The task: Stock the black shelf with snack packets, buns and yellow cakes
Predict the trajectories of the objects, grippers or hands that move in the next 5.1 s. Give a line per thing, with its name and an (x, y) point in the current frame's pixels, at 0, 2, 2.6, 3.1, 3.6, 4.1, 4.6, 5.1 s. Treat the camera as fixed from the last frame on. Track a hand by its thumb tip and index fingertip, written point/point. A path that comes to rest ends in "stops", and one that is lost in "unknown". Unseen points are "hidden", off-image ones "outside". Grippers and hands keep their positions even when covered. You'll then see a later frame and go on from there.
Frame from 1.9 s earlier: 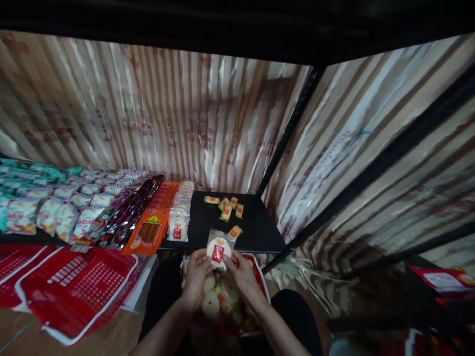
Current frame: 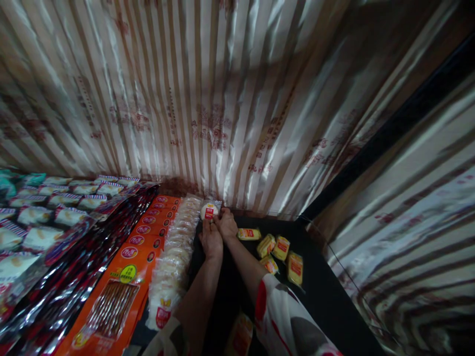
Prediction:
round white cake packet with red label: hidden hidden outside outside outside (219, 280) (210, 233) (210, 220)
left hand: (211, 225)/(209, 218) outside outside outside outside (215, 322)/(221, 283) (213, 268)/(213, 243) (213, 247)/(214, 230)
right hand: (216, 215)/(221, 210) outside outside outside outside (226, 283)/(227, 279) (218, 236)/(218, 233) (217, 224)/(219, 221)

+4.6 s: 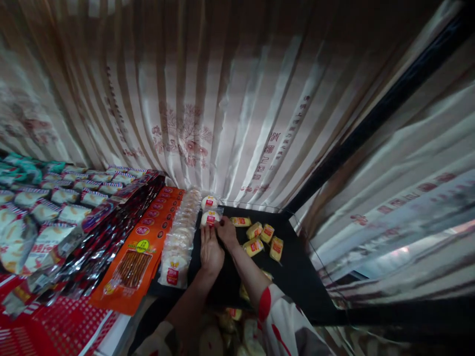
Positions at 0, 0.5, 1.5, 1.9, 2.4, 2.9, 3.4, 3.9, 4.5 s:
round white cake packet with red label: (211, 219) (210, 209) stops
round white cake packet with red label: hidden hidden hidden hidden hidden outside outside (221, 328) (217, 250)
left hand: (212, 245)/(213, 227) (213, 230)/(214, 217) (220, 247)/(220, 235) (213, 329)/(216, 319) outside/(208, 344) outside outside/(226, 331) (213, 321)/(208, 311) (215, 284)/(215, 257)
right hand: (217, 222)/(216, 220) (216, 213)/(217, 211) (219, 228)/(216, 222) (219, 313)/(208, 301) outside/(205, 349) outside outside/(241, 346) (228, 334)/(228, 306) (224, 247)/(223, 244)

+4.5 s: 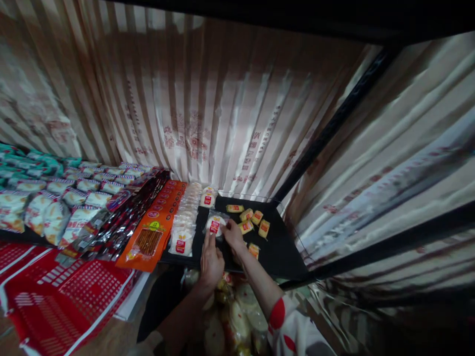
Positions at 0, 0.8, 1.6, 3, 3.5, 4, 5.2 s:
round white cake packet with red label: (216, 225) (209, 204) stops
round white cake packet with red label: hidden hidden hidden hidden (222, 309) (237, 318) (212, 221)
left hand: (215, 250)/(215, 232) (210, 222)/(210, 209) (214, 219)/(215, 207) (212, 298)/(216, 288) (218, 297)/(224, 301) (227, 303)/(236, 288) (216, 244)/(215, 229)
right hand: (221, 225)/(221, 223) (214, 206)/(214, 205) (214, 204)/(217, 198) (216, 304)/(213, 292) (223, 308)/(221, 295) (240, 304)/(236, 286) (218, 223)/(219, 221)

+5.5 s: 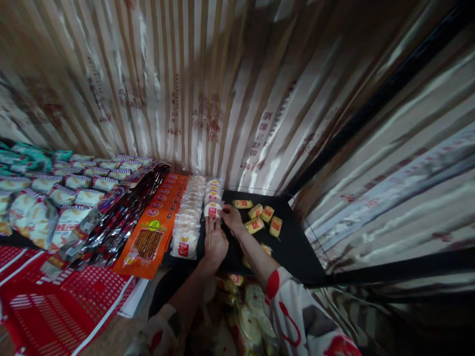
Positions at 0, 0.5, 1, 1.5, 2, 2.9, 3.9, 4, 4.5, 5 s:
round white cake packet with red label: hidden hidden hidden hidden hidden (229, 316) (214, 221) (214, 219) (212, 213) (211, 213)
left hand: (219, 232)/(218, 219) (216, 228)/(215, 215) (217, 233)/(220, 225) (201, 300)/(204, 296) (200, 321)/(203, 303) (220, 306)/(232, 294) (215, 250)/(218, 237) (215, 247)/(218, 235) (215, 241)/(218, 229) (216, 239)/(218, 227)
right hand: (219, 212)/(219, 209) (218, 207)/(219, 203) (220, 213)/(220, 207) (215, 296)/(208, 289) unknown

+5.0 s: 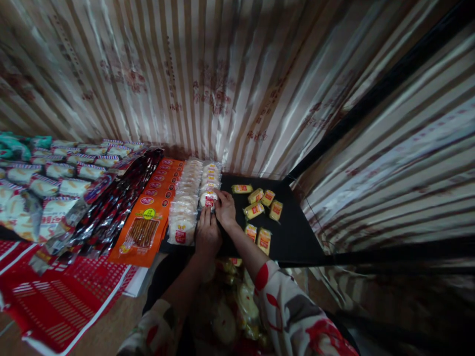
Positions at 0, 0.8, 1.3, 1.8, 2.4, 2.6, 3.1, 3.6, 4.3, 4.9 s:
round white cake packet with red label: hidden hidden hidden (227, 295) (229, 281) (222, 252) (212, 218) (210, 210) stops
left hand: (215, 226)/(217, 214) (203, 288)/(204, 274) (203, 287)/(202, 272) (218, 301)/(220, 288) unknown
right hand: (218, 202)/(214, 191) (218, 288)/(210, 272) (215, 287)/(209, 277) (233, 301)/(227, 294) (237, 279)/(233, 276) (231, 252)/(227, 249) (219, 217)/(217, 214) (217, 210)/(218, 205) (219, 242)/(213, 231) (208, 280)/(201, 267)

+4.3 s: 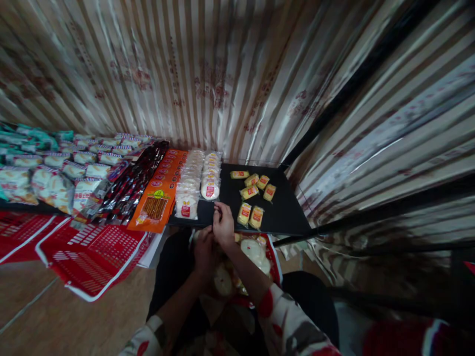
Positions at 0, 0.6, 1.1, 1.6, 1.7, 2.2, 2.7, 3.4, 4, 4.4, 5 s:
round white cake packet with red label: hidden hidden (212, 244) (220, 261) (219, 258) (218, 221) (211, 199) (211, 194) stops
left hand: (215, 241)/(218, 234) (203, 248)/(200, 235) (208, 249)/(213, 246) unknown
right hand: (218, 213)/(214, 205) (210, 248)/(204, 239) (214, 249)/(211, 248) (224, 265)/(221, 255) (225, 261)/(221, 255) (224, 223)/(223, 221) (217, 203)/(216, 202) (216, 197)/(218, 193) (217, 212)/(217, 203) (215, 270)/(210, 265) (217, 288)/(213, 272)

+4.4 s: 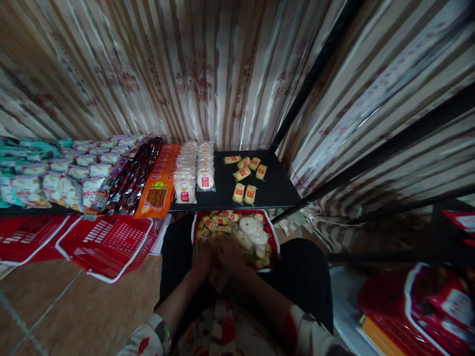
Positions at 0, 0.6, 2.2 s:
round white cake packet with red label: hidden (212, 249) (212, 218)
right hand: (218, 244)/(213, 241) (222, 260)/(217, 248) (224, 222)/(225, 214)

